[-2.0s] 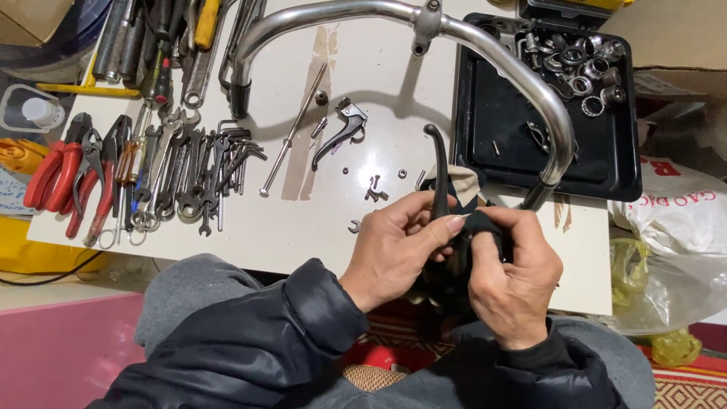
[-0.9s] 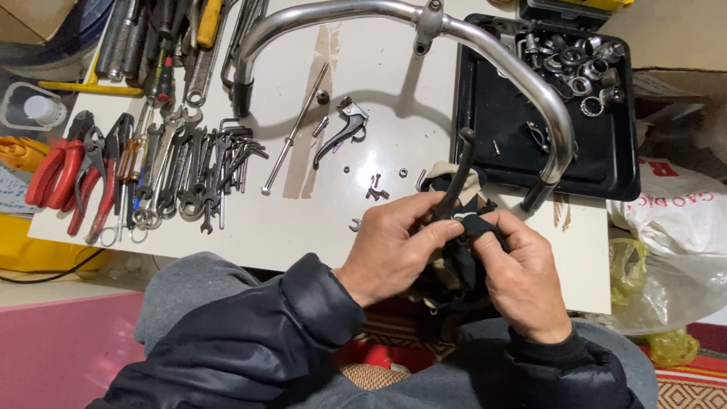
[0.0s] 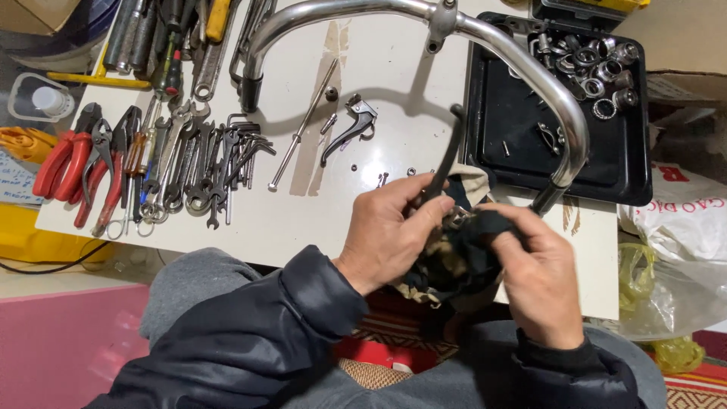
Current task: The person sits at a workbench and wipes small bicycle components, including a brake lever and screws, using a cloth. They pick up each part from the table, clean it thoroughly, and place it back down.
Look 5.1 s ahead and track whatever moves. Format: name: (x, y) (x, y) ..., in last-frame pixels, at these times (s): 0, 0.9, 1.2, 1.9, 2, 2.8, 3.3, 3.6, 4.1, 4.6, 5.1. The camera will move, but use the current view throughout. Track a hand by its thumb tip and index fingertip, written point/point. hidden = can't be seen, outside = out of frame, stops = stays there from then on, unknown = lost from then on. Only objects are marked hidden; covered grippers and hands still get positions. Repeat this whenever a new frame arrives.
black and silver brake lever: (436, 187) (457, 205) (436, 191) (427, 193) (429, 195) (424, 200) (423, 195) (433, 206) (437, 200) (425, 196) (428, 190)
black and beige cloth: (463, 244) (475, 243) (467, 233) (467, 233) (469, 234) (469, 240) (460, 229) (467, 229) (468, 231) (502, 225) (464, 227)
left hand: (444, 206)/(449, 182) (462, 227)/(466, 207) (452, 213)/(446, 199) (448, 206)/(441, 206) (455, 214)/(444, 210) (443, 204)/(443, 207) (445, 205)/(442, 205) (452, 220)/(449, 220) (453, 217)/(451, 219) (445, 200)/(436, 213) (445, 199)/(439, 215)
right hand: (490, 231)/(479, 211) (507, 223)/(505, 202) (478, 239)/(480, 205) (472, 246)/(482, 202) (481, 240)/(489, 209) (485, 249)/(475, 223) (469, 240)/(465, 196) (476, 235)/(475, 222) (475, 241)/(478, 219) (577, 210)/(607, 192) (474, 247)/(467, 200)

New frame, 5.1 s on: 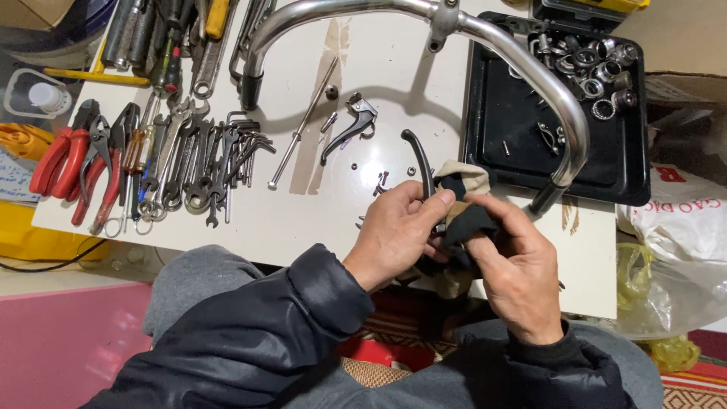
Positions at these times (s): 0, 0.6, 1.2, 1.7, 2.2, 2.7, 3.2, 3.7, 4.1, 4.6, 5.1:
black and silver brake lever: (429, 190) (431, 187) (444, 209) (445, 192) (458, 206) (451, 203) (448, 206) (463, 227) (458, 213) (451, 233) (445, 267)
black and beige cloth: (466, 227) (460, 231) (474, 240) (465, 243) (461, 249) (468, 251) (475, 237) (481, 247) (478, 240) (469, 233) (474, 230)
left hand: (447, 199)/(440, 214) (447, 203)/(443, 214) (464, 227)/(460, 234) (458, 213)/(445, 230) (449, 236)/(443, 233) (464, 229)/(458, 230) (450, 204)/(464, 211) (470, 246)/(469, 213) (465, 223)/(474, 214) (463, 205)/(472, 216) (466, 217)/(457, 260)
right hand: (475, 246)/(468, 200) (476, 247)/(466, 200) (482, 236)/(485, 218) (476, 240)/(473, 224) (459, 265)/(461, 256) (487, 229)/(497, 224) (502, 230)/(502, 202) (511, 227)/(507, 207) (519, 229)/(523, 205) (482, 238)/(480, 200) (486, 238)/(486, 212)

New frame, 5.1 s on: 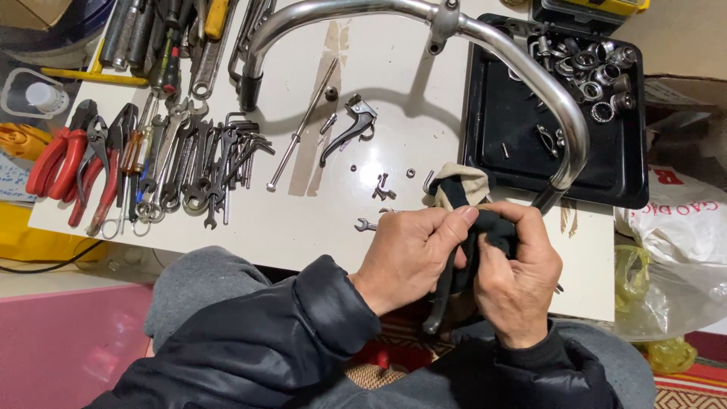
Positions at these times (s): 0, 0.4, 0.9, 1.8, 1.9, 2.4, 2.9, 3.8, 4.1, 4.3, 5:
black and silver brake lever: (446, 267) (436, 276) (441, 247) (437, 268) (440, 282) (439, 283) (438, 285) (439, 241) (445, 228) (456, 222) (458, 215)
black and beige cloth: (475, 231) (473, 235) (474, 238) (469, 232) (470, 222) (463, 215) (468, 222) (470, 233) (466, 232) stops
left hand: (467, 217)/(458, 261) (467, 214)/(457, 252) (457, 197)/(449, 248) (464, 206)/(451, 244) (469, 220)/(449, 247) (467, 242)/(437, 248) (464, 229)/(444, 234) (444, 203)/(435, 224) (462, 231)/(446, 222) (456, 234)/(460, 215) (443, 238)/(458, 205)
right hand: (487, 239)/(487, 213) (479, 247)/(481, 226) (497, 249)/(500, 213) (471, 245)/(475, 218) (469, 240)/(480, 223) (474, 262)/(465, 233) (463, 242)/(483, 214) (490, 234)/(493, 206) (461, 238)/(481, 208) (457, 243)/(473, 206) (461, 236)/(478, 232)

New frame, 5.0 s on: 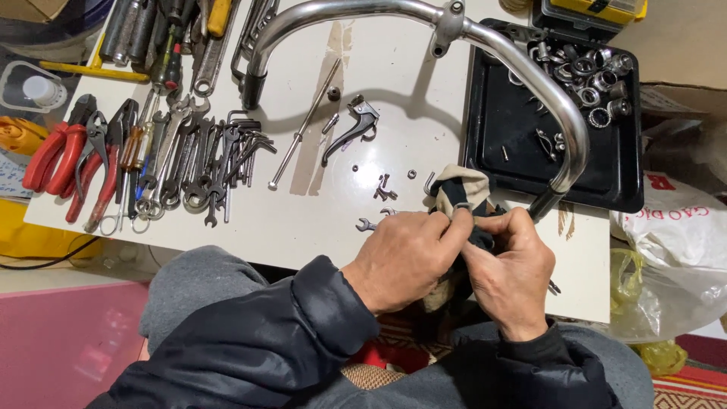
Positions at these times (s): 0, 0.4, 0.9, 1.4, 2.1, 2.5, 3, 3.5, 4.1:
black and silver brake lever: (461, 216) (436, 233) (447, 238) (447, 244) (430, 248) (436, 245) (455, 232) (450, 233) (446, 236)
black and beige cloth: (466, 236) (473, 230) (481, 227) (478, 232) (477, 240) (480, 240) (477, 244) (471, 244) (469, 248)
left hand: (446, 238)/(462, 206) (441, 202)/(449, 197) (457, 213)/(464, 214) (455, 223)/(469, 215) (457, 208)/(453, 235) (458, 205)/(467, 227) (463, 213)/(455, 238) (455, 209)/(451, 232) (456, 203)/(452, 228)
right hand: (463, 237)/(479, 233) (504, 231)/(521, 209) (489, 238)/(500, 208) (487, 250)/(491, 224) (491, 244)/(498, 217) (494, 251)/(503, 198) (489, 249)/(492, 218) (480, 254)/(477, 226) (475, 259)/(474, 225)

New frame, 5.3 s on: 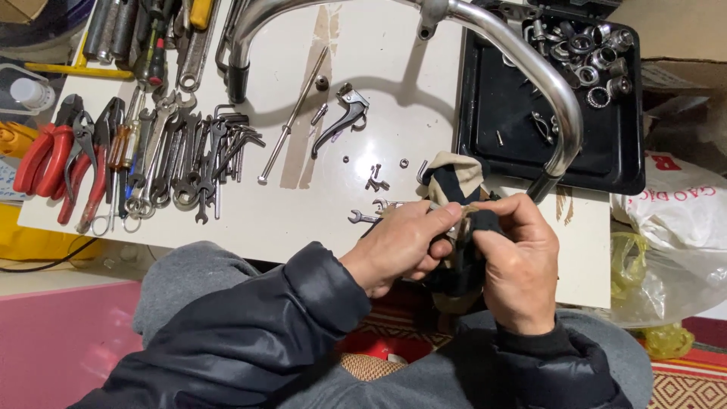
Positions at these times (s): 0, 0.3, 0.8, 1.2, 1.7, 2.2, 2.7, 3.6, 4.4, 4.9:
black and silver brake lever: (450, 231) (442, 223) (442, 223) (448, 221) (432, 208) (450, 224) (456, 218) (452, 196) (452, 200) (444, 202)
black and beige cloth: (466, 233) (468, 238) (464, 233) (459, 234) (467, 229) (472, 239) (477, 237) (474, 246) (473, 249) (468, 247)
left hand: (455, 203)/(450, 229) (444, 193)/(448, 217) (447, 193)/(449, 218) (447, 189)/(447, 219) (433, 177)/(435, 196) (457, 241)/(474, 203) (452, 247)/(479, 209) (450, 243)/(480, 204) (450, 257)/(484, 215) (444, 251)/(478, 215)
right hand: (478, 245)/(475, 210) (497, 233)/(503, 195) (480, 233)/(483, 196) (469, 237)/(475, 208) (505, 216)/(513, 184) (502, 236)/(498, 203) (494, 232)/(495, 212) (500, 234)/(498, 204) (497, 240)/(500, 225) (485, 243)/(493, 226)

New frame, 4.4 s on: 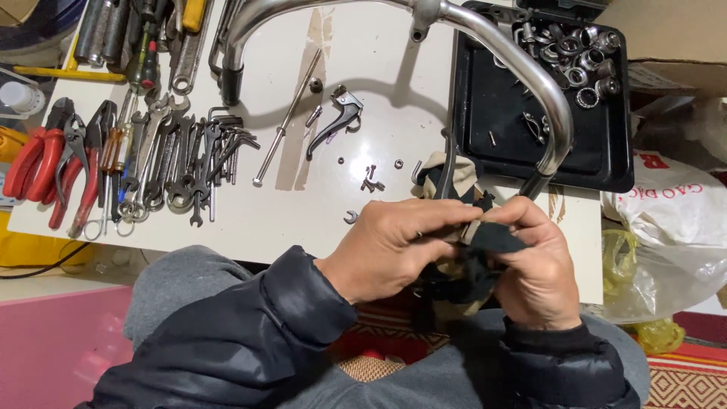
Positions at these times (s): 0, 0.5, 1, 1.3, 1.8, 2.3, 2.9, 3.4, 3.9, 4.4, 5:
black and silver brake lever: (445, 199) (437, 200) (436, 212) (438, 212) (439, 215) (441, 224) (443, 219) (443, 222) (448, 220) (452, 216) (461, 220)
left hand: (443, 255)/(477, 213) (438, 249)/(471, 213) (445, 248)/(466, 213) (452, 253)/(470, 212) (452, 242)/(459, 196) (449, 254)/(468, 207) (449, 250)/(468, 198) (452, 253)/(470, 205) (456, 243)/(469, 203) (462, 238)/(462, 198) (460, 232)/(465, 200)
right hand: (491, 238)/(493, 223) (479, 241)/(487, 224) (469, 245)/(481, 234) (482, 239)/(487, 223) (465, 236)/(476, 213) (467, 243)/(483, 217) (472, 242)/(488, 216) (490, 242)/(498, 228) (481, 236)/(485, 211) (474, 216)/(492, 197) (504, 208)/(514, 187)

